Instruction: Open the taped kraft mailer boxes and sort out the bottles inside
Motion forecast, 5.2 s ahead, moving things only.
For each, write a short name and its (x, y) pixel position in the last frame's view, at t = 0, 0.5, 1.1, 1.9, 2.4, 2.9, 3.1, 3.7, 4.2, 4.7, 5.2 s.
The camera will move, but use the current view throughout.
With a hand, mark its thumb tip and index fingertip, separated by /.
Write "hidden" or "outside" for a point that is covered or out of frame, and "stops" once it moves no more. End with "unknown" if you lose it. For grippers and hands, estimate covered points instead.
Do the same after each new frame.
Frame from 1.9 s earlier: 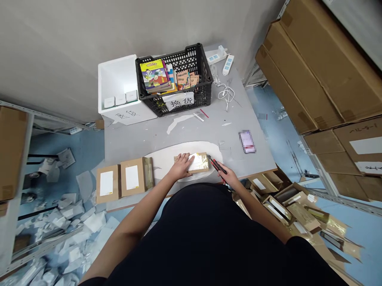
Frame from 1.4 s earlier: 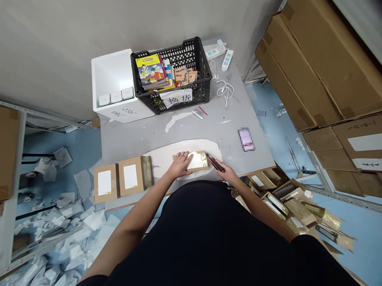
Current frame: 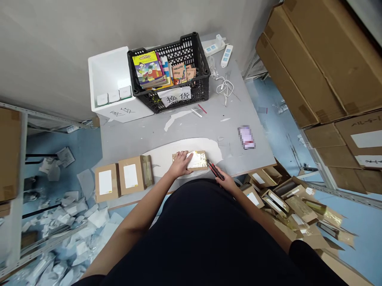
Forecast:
red and black utility knife: (215, 170) (216, 172) (218, 173) (215, 169) (218, 168) (216, 172) (216, 172) (218, 177) (213, 165) (201, 143) (214, 155)
left hand: (191, 172)/(193, 155) (191, 173)/(193, 155) (191, 172)/(193, 154) (192, 172)/(193, 154) (192, 172)/(193, 155) (191, 173)/(193, 155) (191, 173)/(193, 156) (191, 173)/(193, 155) (193, 167)/(188, 152) (185, 167)/(181, 158) (186, 171)/(179, 156)
right hand: (216, 179)/(216, 167) (217, 180)/(217, 168) (218, 180)/(218, 169) (214, 177)/(215, 165) (219, 175)/(215, 164) (216, 181)/(215, 168) (216, 181)/(215, 168) (218, 186)/(216, 172) (212, 170)/(212, 164) (200, 149)/(201, 144) (211, 160)/(213, 155)

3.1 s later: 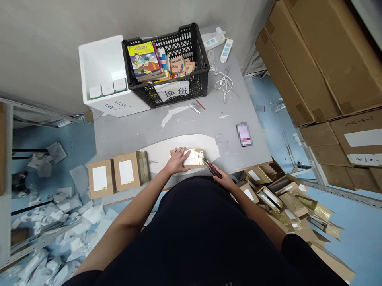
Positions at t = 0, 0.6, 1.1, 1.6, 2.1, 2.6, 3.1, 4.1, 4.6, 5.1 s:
red and black utility knife: (213, 169) (215, 175) (211, 164) (198, 141) (211, 154) (213, 157) (214, 164) (211, 165) (214, 167) (216, 170)
left hand: (189, 169)/(191, 152) (189, 170)/(191, 152) (190, 164)/(186, 148) (182, 163)/(178, 155) (183, 167)/(176, 152) (189, 176)/(191, 156) (191, 173)/(190, 154) stops
right hand: (213, 178)/(213, 165) (215, 182)/(213, 169) (209, 167)/(210, 161) (198, 145)/(199, 141) (209, 156)/(210, 152) (212, 161)/(214, 152) (216, 171)/(214, 159) (215, 171)/(212, 158) (219, 173)/(214, 161) (220, 177)/(216, 164)

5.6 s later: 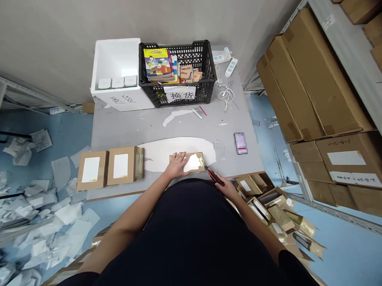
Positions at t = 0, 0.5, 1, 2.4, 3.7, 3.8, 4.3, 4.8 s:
small taped kraft mailer box: (187, 163) (188, 164) (188, 163) (184, 150) (185, 161) (185, 161) (185, 161) (179, 162)
red and black utility knife: (215, 177) (212, 168) (212, 173) (216, 151) (217, 151) (217, 151) (208, 151) (179, 163)
left hand: (188, 173)/(190, 156) (188, 173)/(190, 156) (189, 173)/(190, 156) (168, 147)/(170, 147) (173, 166)/(171, 159) (175, 169)/(177, 162) (179, 176)/(183, 167) (180, 178)/(182, 167)
right hand: (216, 184)/(215, 172) (213, 174)/(213, 163) (215, 180)/(212, 168) (202, 146)/(199, 145) (217, 157)/(220, 151) (217, 157)/(221, 152) (209, 157)/(210, 151) (186, 165)/(178, 160)

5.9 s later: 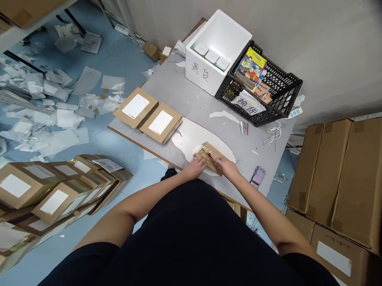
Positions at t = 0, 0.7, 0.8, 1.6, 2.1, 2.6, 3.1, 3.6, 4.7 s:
red and black utility knife: (214, 158) (216, 160) (216, 160) (231, 173) (239, 181) (236, 184) (236, 183) stops
left hand: (202, 169)/(209, 163) (201, 169)/(209, 163) (201, 170)/(209, 163) (200, 170)/(208, 163) (202, 169)/(209, 164) (206, 167)/(220, 158) (209, 167)/(223, 156) stops
right hand: (216, 164)/(211, 155) (218, 166)/(213, 157) (218, 166)/(214, 157) (239, 180)/(229, 170) (244, 189)/(237, 178) (235, 187)/(236, 179) (233, 185)/(234, 178) stops

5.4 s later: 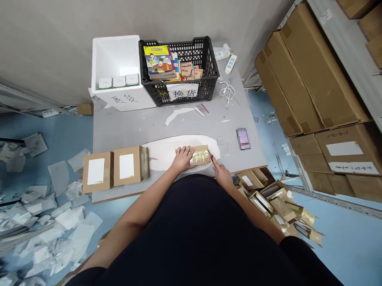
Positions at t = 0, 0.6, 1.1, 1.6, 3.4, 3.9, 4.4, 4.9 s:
red and black utility knife: (213, 160) (210, 163) (210, 165) (212, 168) (207, 149) (214, 151) (214, 145) (217, 161)
right hand: (215, 168)/(214, 158) (213, 172)/(211, 158) (214, 173)/(212, 160) (214, 177)/(213, 165) (207, 149)/(208, 145) (213, 152)/(213, 149) (214, 146)/(213, 141) (218, 163)/(218, 156)

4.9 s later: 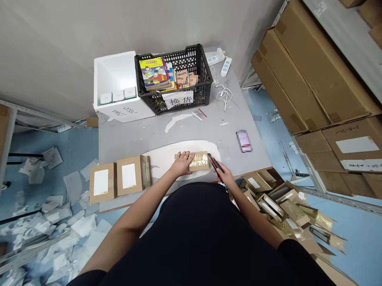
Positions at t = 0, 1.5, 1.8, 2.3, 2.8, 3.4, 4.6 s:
red and black utility knife: (216, 166) (219, 168) (218, 171) (221, 165) (224, 152) (207, 168) (207, 168)
left hand: (191, 173)/(195, 154) (191, 172)/(194, 153) (191, 172)/(194, 153) (191, 172)/(194, 154) (188, 172)/(192, 166) (186, 174)/(190, 167) (184, 171)/(187, 171)
right hand: (217, 168)/(217, 161) (220, 175)/(218, 166) (220, 177)/(218, 169) (225, 170)/(224, 163) (226, 154)/(225, 150) (194, 162)/(187, 157) (191, 153)/(187, 154)

